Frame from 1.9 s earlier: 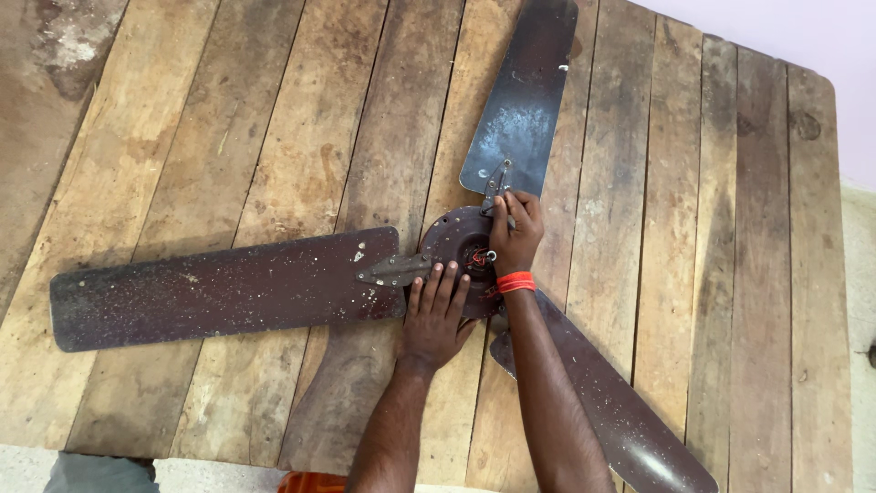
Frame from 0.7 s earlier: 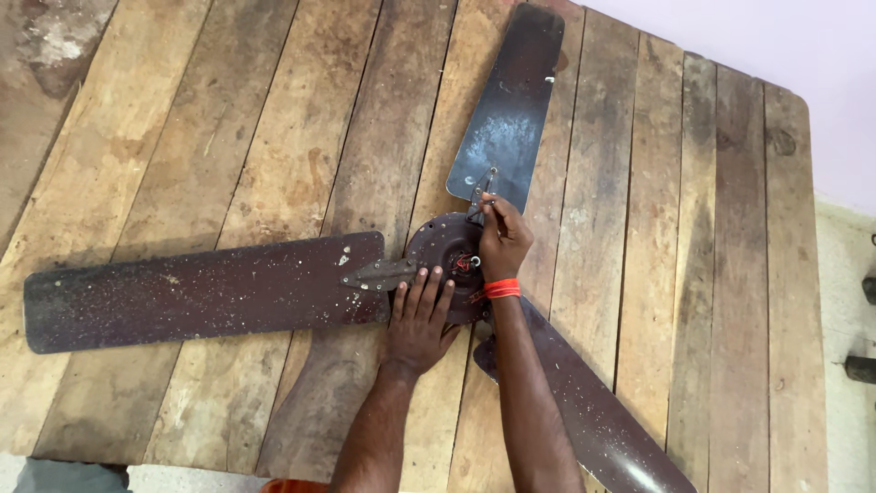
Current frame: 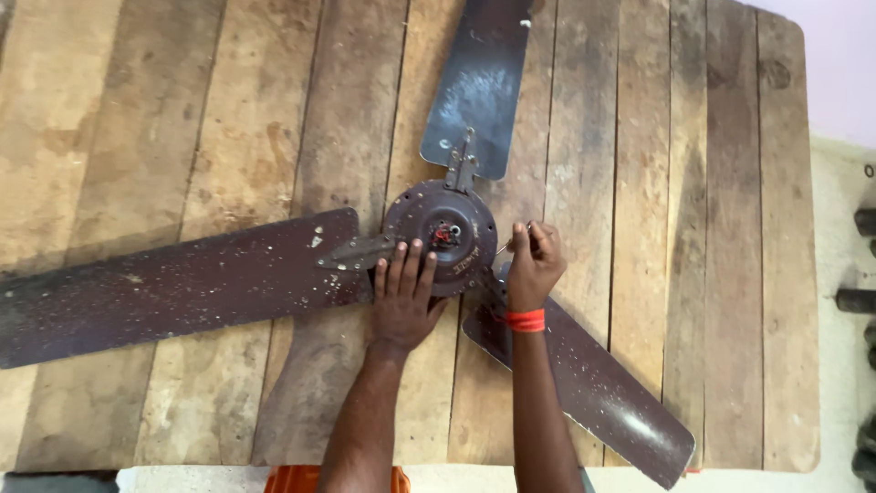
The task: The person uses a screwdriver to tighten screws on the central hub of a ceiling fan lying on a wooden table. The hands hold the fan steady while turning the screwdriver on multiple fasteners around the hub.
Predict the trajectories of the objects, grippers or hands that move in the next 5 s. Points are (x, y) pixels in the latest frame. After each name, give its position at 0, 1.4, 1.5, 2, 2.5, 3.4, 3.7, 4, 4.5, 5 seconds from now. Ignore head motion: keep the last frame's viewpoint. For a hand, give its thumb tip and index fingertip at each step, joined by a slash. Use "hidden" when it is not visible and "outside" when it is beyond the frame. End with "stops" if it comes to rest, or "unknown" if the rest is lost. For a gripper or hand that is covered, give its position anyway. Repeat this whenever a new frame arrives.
small metal screwdriver: (512, 242) (506, 276) (504, 278) (513, 288) (513, 281) (506, 295) (499, 292) stops
right hand: (518, 227)/(522, 222) (504, 279)/(514, 276) (505, 279)/(513, 276) (506, 283)/(515, 279) (508, 280)/(520, 273) (503, 298)/(504, 290) (497, 297)/(499, 290) stops

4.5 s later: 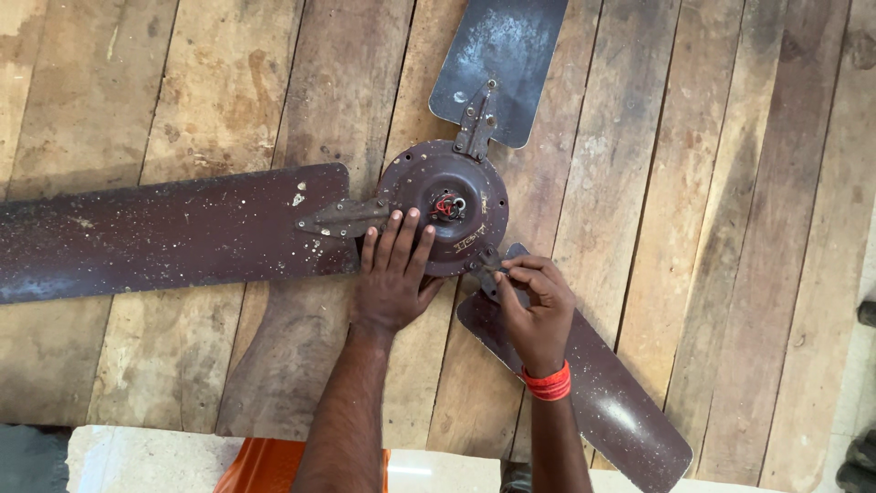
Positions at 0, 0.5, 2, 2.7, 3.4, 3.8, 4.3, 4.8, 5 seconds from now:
small metal screwdriver: (504, 271) (501, 273) (497, 281) (496, 278) (500, 277) (494, 291) (499, 273) (493, 287) (500, 280)
right hand: (500, 275)/(503, 269) (497, 276)/(503, 268) (486, 271)/(499, 263) (496, 273)/(497, 273) (493, 278)/(498, 279) (495, 293)/(498, 293) (503, 280)/(508, 280) (503, 285)/(496, 282) (500, 277)/(499, 272)

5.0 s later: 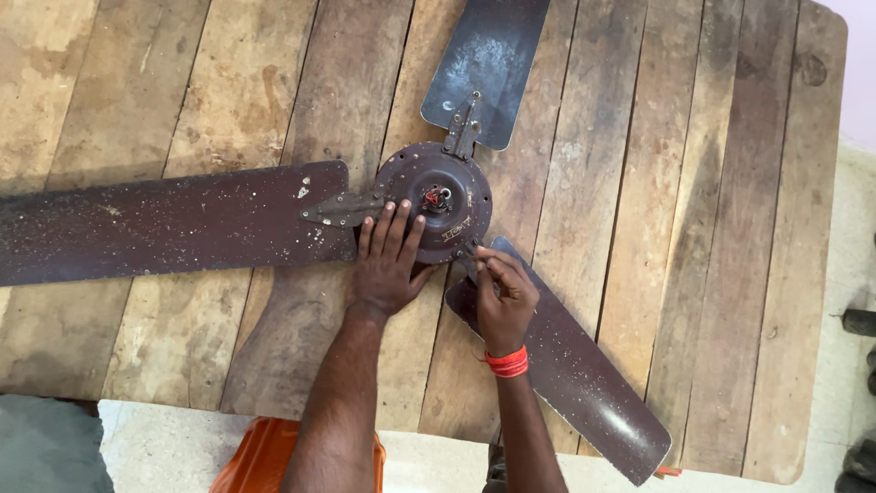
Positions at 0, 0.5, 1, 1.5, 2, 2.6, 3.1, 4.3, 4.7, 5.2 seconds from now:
small metal screwdriver: (483, 267) (485, 269) (482, 275) (480, 263) (494, 255) (494, 256) (493, 256) (492, 243) (494, 239) (492, 247)
right hand: (483, 264)/(482, 259) (479, 263)/(487, 263) (470, 265)/(480, 259) (484, 261)/(493, 261) (498, 260)/(507, 257) (496, 257)/(503, 256) (494, 258)/(502, 258) (496, 247)/(498, 234) (501, 249)/(507, 220) (488, 246)/(494, 234)

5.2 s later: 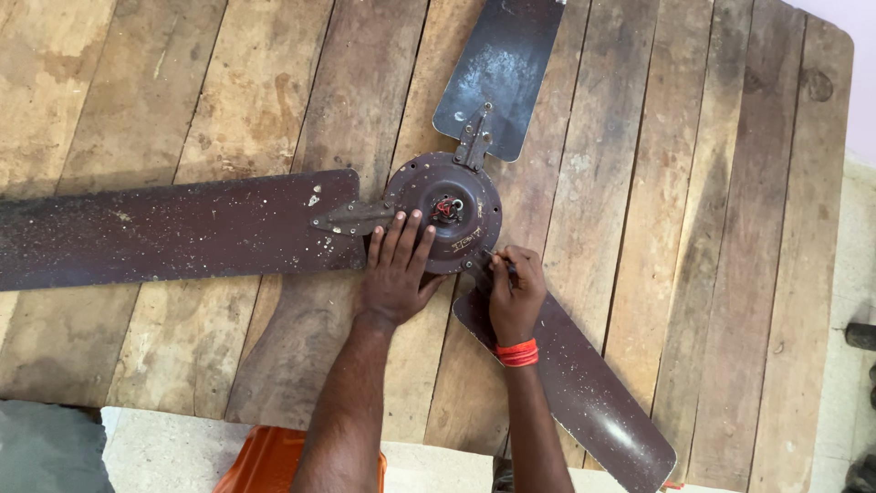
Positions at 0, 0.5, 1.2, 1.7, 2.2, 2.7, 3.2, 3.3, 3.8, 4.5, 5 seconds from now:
right hand: (496, 257)/(503, 246) (481, 261)/(493, 261) (505, 264)/(516, 248) (504, 261)/(506, 247) (503, 254)/(507, 245) (505, 253)/(516, 235) (503, 254)/(510, 247) (505, 254)/(507, 248) (508, 253)/(508, 242) (501, 256)/(514, 249) (494, 255)/(501, 251)

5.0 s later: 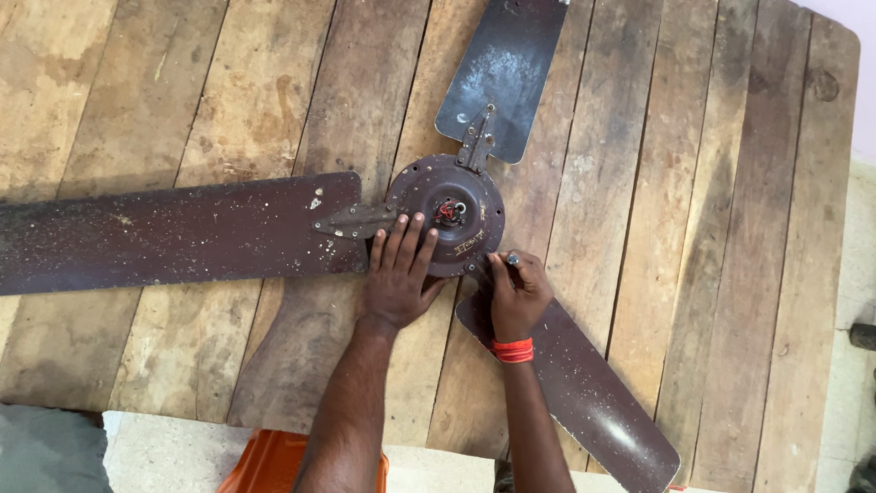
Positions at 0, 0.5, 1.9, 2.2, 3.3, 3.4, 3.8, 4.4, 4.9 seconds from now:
small metal screwdriver: (506, 259) (505, 261) (506, 255) (516, 256) (503, 259) (505, 259) (503, 260) (503, 267) (490, 266)
right hand: (495, 256)/(503, 253) (498, 261)/(522, 242) (510, 258)/(510, 245) (519, 255)/(521, 245) (504, 261)/(507, 253) (507, 260)/(507, 254) (504, 265)/(502, 255) (511, 270)/(511, 265) (493, 271)/(493, 268)

